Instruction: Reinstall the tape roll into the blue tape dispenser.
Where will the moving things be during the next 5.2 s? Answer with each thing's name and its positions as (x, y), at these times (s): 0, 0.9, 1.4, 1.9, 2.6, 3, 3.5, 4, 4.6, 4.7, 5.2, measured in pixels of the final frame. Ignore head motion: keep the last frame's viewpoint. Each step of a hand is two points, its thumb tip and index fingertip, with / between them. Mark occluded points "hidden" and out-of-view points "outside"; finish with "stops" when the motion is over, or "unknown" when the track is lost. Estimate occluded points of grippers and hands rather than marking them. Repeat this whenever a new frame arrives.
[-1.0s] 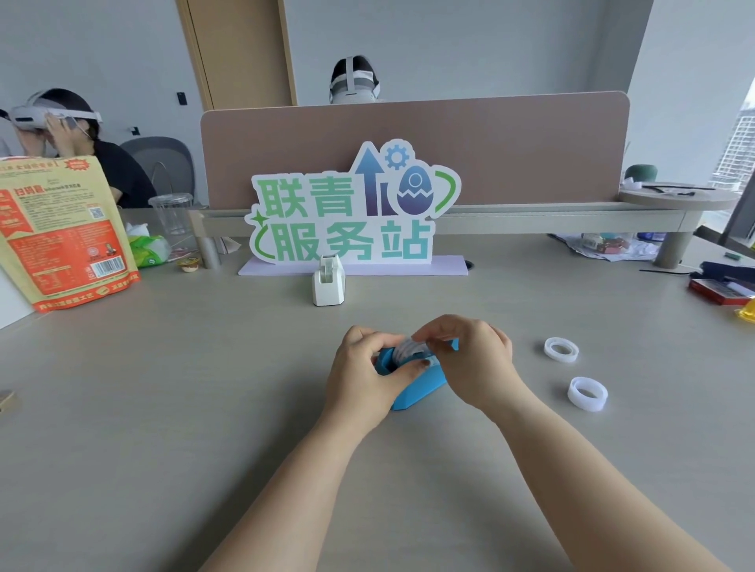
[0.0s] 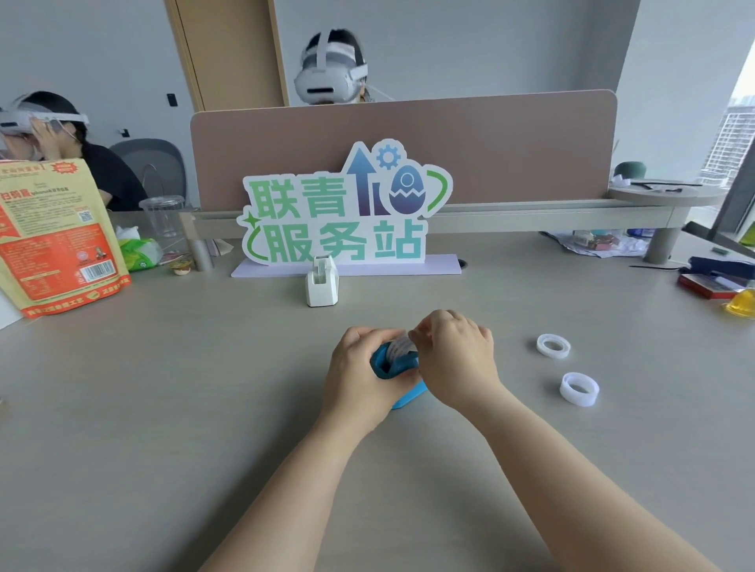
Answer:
blue tape dispenser: (406, 377) (406, 377) (412, 373) (419, 371) stops
left hand: (419, 371)/(406, 332) (421, 370)/(403, 330) (405, 368)/(400, 328) stops
right hand: (421, 323)/(422, 329) (417, 320)/(419, 330) (436, 323)/(440, 334) (458, 325)/(458, 349) (467, 325)/(464, 343) (467, 329)/(465, 345) (459, 336)/(461, 355) (492, 352)/(468, 326) (492, 378)/(449, 340) (490, 379)/(446, 345) (460, 348)/(443, 354)

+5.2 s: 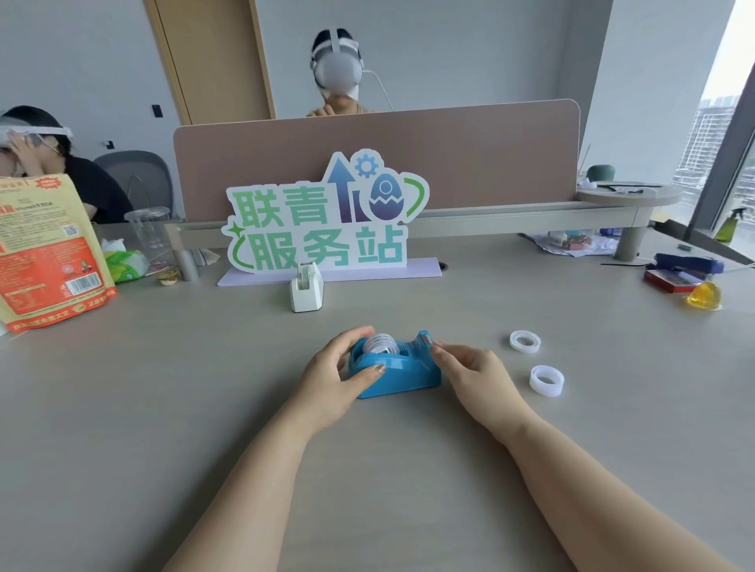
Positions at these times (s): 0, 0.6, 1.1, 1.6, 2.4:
blue tape dispenser: (398, 368) (396, 367) (361, 353) (346, 312) (327, 285)
clear tape roll with printed core: (381, 347) (380, 346) (353, 342) (343, 302) (327, 276)
left hand: (381, 367)/(375, 328) (384, 370)/(370, 341) (348, 374)/(334, 340) (321, 334)/(280, 305) (305, 296)/(290, 275)
right hand: (433, 345)/(419, 352) (443, 338)/(449, 375) (347, 389)/(380, 370) (346, 327)/(361, 326) (331, 294)/(340, 293)

